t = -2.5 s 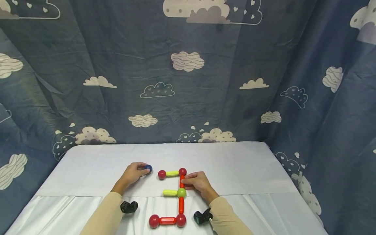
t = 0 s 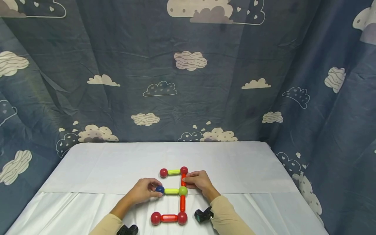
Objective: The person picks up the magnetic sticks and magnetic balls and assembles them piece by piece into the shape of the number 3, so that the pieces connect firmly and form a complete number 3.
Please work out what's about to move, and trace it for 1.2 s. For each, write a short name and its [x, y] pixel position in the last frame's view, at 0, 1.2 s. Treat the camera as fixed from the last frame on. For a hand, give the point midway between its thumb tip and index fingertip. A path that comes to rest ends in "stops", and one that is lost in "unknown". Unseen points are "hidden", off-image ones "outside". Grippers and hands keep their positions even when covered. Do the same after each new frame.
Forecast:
left hand: [168, 188] [169, 175]

